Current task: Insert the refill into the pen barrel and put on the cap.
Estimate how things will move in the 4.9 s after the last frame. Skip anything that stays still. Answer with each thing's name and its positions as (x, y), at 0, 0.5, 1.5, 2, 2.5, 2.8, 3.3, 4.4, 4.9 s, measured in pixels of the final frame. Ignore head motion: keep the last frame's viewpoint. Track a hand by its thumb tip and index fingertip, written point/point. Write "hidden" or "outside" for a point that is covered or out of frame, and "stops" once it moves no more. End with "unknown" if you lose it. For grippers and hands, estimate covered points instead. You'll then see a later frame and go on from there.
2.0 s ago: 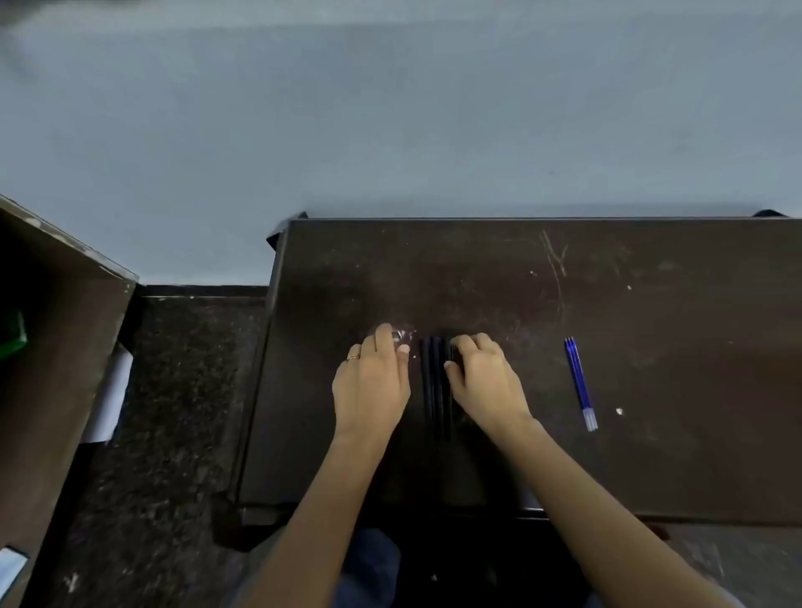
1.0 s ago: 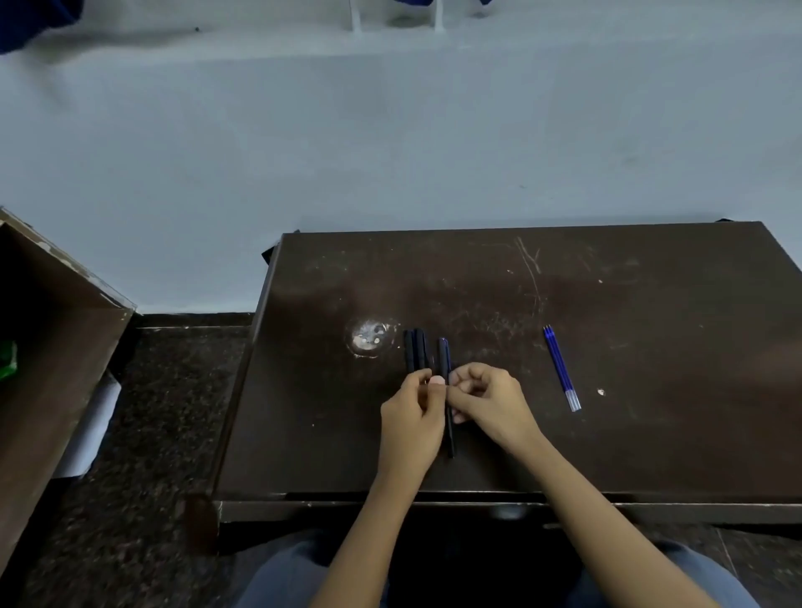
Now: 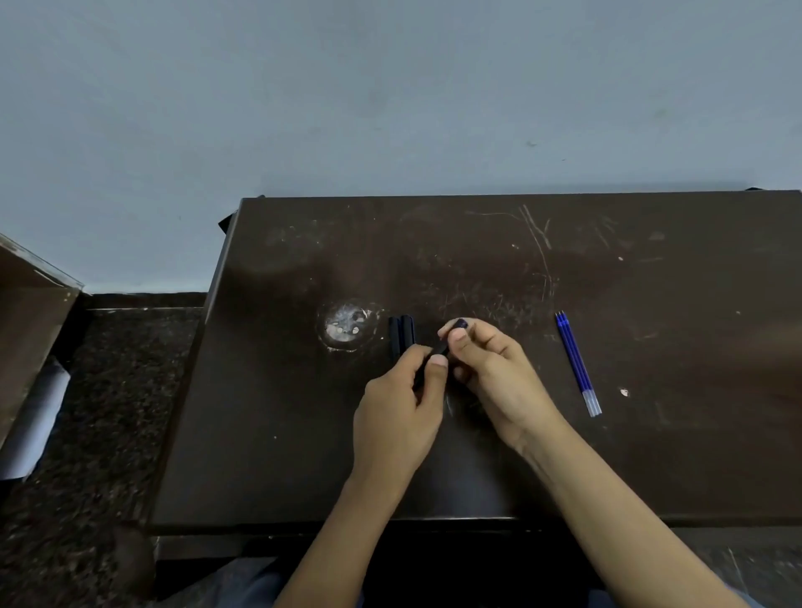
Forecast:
black pen barrel: (424, 369) (403, 356) (433, 370) (418, 364) (426, 376) (428, 369) (430, 364) (427, 373) (424, 375)
black pen cap: (451, 335) (436, 388) (445, 393) stops
blue-tipped pen grip section: hidden (419, 329) (450, 326) (448, 323) (455, 327) (448, 328) (447, 327) (448, 335) (449, 333)
left hand: (442, 356)/(446, 366) (412, 348)/(415, 343) (437, 353)/(450, 383) (434, 354)/(442, 370) (436, 348)/(447, 380) (427, 344)/(456, 374) (438, 347)/(454, 367) (423, 352)/(447, 364) (419, 354)/(442, 357)
right hand: (450, 331)/(436, 336) (423, 384)/(443, 377) (440, 333)/(433, 339) (437, 327)/(423, 331) (444, 332)/(431, 331) (434, 338)/(430, 332) (445, 334)/(431, 321) (437, 343)/(433, 330) (448, 345)/(437, 318)

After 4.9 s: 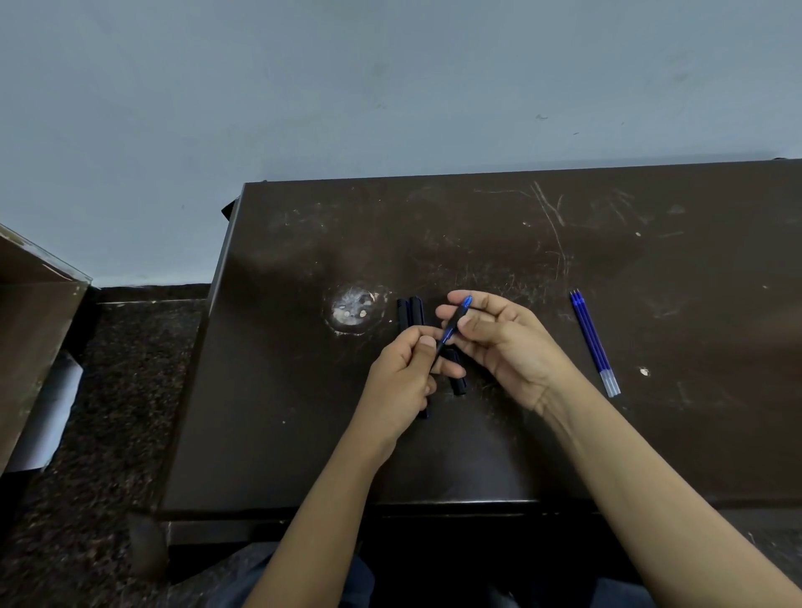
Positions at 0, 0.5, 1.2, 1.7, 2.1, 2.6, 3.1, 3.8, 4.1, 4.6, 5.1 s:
black pen barrel: (435, 356) (417, 353) (423, 350) (418, 350) (418, 350) (419, 350) (415, 345) (428, 352) (431, 351) (431, 348) (422, 345)
blue-tipped pen grip section: (460, 313) (476, 308) (464, 324) (454, 337) stops
blue ink refill: (442, 342) (430, 320) (432, 316) (432, 247) (425, 253) (425, 254) (434, 255) stops
blue ink refill: (598, 343) (598, 343) (598, 343) (598, 343) (598, 343) (598, 343) (598, 343) (600, 332) (513, 280) (456, 309) (433, 318)
left hand: (429, 335)/(453, 338) (410, 334)/(437, 339) (417, 330)/(444, 330) (408, 328)/(435, 333) (408, 328)/(435, 332) (408, 327)/(434, 331) (403, 325)/(432, 327) (420, 331)/(448, 344) (422, 327)/(453, 344) (422, 325)/(449, 342) (414, 320)/(440, 316)
right hand: (459, 326)/(447, 298) (477, 316)/(474, 291) (425, 331)/(423, 324) (434, 247)/(424, 243) (430, 251)/(422, 245) (431, 251)/(421, 243) (565, 306)/(583, 313) (584, 321)/(608, 341) (511, 271)/(503, 282) (446, 323)/(437, 327) (468, 343)/(458, 324)

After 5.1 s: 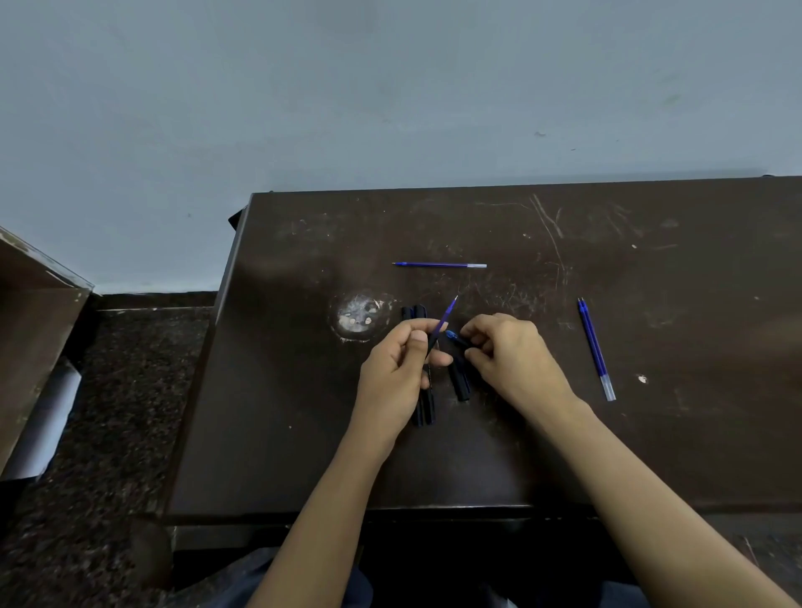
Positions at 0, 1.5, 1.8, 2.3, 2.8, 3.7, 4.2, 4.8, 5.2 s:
black pen barrel: (427, 351) (434, 352) (429, 349) (431, 353) (432, 350) (427, 356) (442, 350) (435, 348) (414, 342)
blue-tipped pen grip section: (460, 341) (462, 315) (465, 313) (467, 310) (469, 311) (468, 313) (467, 312) (468, 314) (442, 309)
left hand: (420, 327)/(445, 323) (422, 331)/(449, 340) (437, 340)/(443, 337) (425, 328)/(452, 354) (444, 341)/(442, 341) (446, 347)/(444, 340) (439, 340)/(465, 361) (434, 339)/(450, 369) (415, 335)/(429, 343)
right hand: (471, 350)/(461, 331) (456, 328)/(443, 314) (456, 324)/(448, 312) (458, 320)/(450, 312) (461, 322)/(453, 312) (462, 325)/(452, 315) (469, 316)/(444, 296) (456, 315)/(451, 304) (443, 369)/(460, 349)

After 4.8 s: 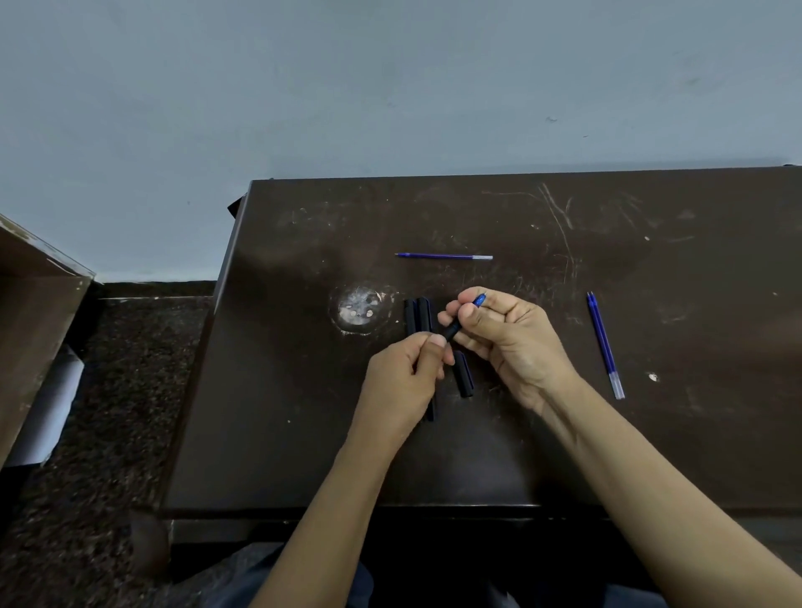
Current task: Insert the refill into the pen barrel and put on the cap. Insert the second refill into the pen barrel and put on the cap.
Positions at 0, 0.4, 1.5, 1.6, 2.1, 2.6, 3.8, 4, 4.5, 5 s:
black pen barrel: (437, 343) (416, 335) (439, 341) (438, 342) (462, 328) (505, 356) (501, 304) stops
black pen cap: (464, 375) (463, 375) (471, 304) (471, 304) (471, 290) (500, 314) (502, 304) stops
blue-tipped pen grip section: (472, 308) (445, 302) hidden hidden hidden hidden hidden hidden hidden hidden
black pen barrel: (425, 325) (425, 325) (425, 325) (425, 325) (425, 325) (425, 325) (425, 325) (436, 360) (440, 355) (436, 344)
black pen cap: (424, 316) (424, 316) (424, 316) (424, 316) (424, 316) (424, 316) (424, 316) (428, 319) (423, 307) (458, 318)
left hand: (437, 334)/(452, 365) (417, 329)/(431, 338) (440, 337)/(451, 339) (442, 335)/(451, 338) (446, 331)/(467, 346) (440, 339)/(461, 352) (387, 322)/(409, 327) (387, 323)/(407, 327) (418, 315)/(434, 343) (447, 338)/(464, 368)
right hand: (460, 309)/(455, 298) (446, 364)/(463, 343) (473, 305)/(479, 285) (470, 305)/(476, 284) (457, 311)/(472, 288) (492, 324)/(503, 309) (424, 353)/(437, 339) (429, 355)/(445, 341) (430, 350)/(435, 340) (445, 316)/(446, 318)

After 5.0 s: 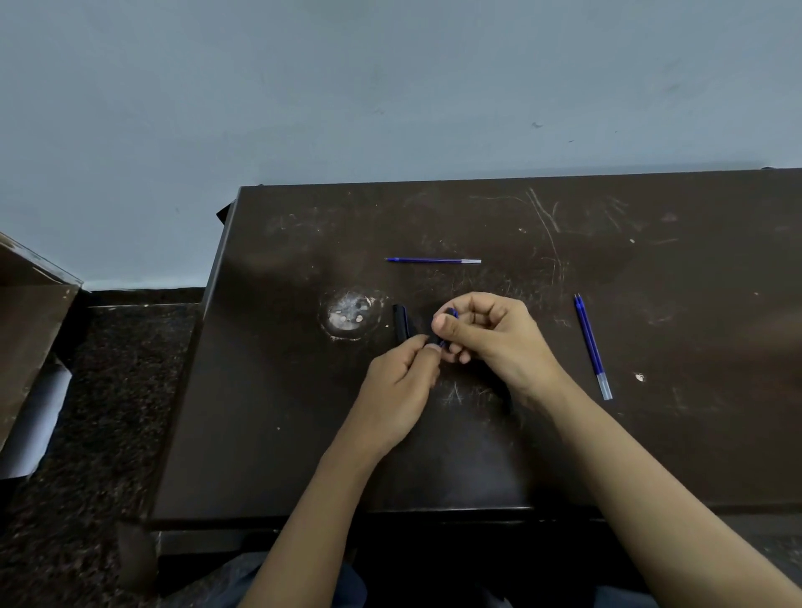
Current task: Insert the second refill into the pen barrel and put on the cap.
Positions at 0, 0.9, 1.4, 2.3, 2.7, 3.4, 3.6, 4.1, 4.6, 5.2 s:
black pen barrel: (424, 349) (422, 350) (402, 339) (411, 354) (420, 359) (425, 353) stops
black pen cap: (445, 322) (457, 317) (440, 366) hidden hidden hidden hidden (450, 368) stops
blue-tipped pen grip section: hidden hidden (408, 307) (435, 315) (439, 311) (446, 313) (441, 312) stops
left hand: (436, 342)/(453, 372) (423, 339)/(442, 364) (397, 328)/(422, 338) (422, 338)/(440, 363) (430, 331)/(448, 364) (426, 330)/(450, 367) (426, 326)/(454, 359) (424, 329)/(454, 353) stops
right hand: (433, 320)/(434, 322) (458, 310)/(450, 309) (446, 368)/(449, 359) (423, 318)/(417, 330) (433, 316)/(422, 319) (432, 313)/(422, 315) (433, 314)/(419, 312) (434, 325)/(421, 305) (431, 323)/(421, 315) (429, 326)/(421, 316)

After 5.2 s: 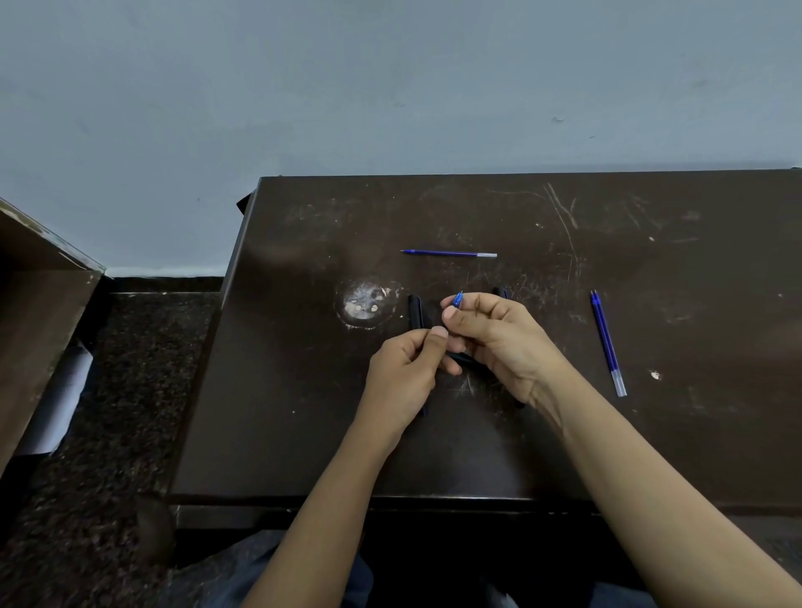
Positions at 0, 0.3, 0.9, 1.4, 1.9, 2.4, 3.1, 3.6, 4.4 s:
black pen barrel: (437, 338) (436, 343) (418, 335) (425, 333) (428, 336) (426, 335) stops
blue-tipped pen grip section: (455, 306) (465, 296) (458, 331) (461, 336) stops
blue ink refill: hidden (448, 324) (436, 299) (439, 297) (447, 234) (443, 265) (441, 253) stops
left hand: (441, 322)/(466, 341) (443, 325)/(464, 328) (421, 317)/(441, 323) (429, 316)/(446, 317) (433, 318)/(451, 325) (429, 317)/(449, 324) (431, 317)/(451, 323) (428, 315)/(447, 321) (424, 318)/(444, 325)
right hand: (445, 316)/(437, 307) (464, 306)/(451, 281) (465, 336)/(455, 323) (436, 316)/(429, 315) (451, 232)/(444, 235) (447, 262)/(448, 246) (448, 245)/(445, 241) (456, 236)/(455, 225) (593, 341)/(627, 351)

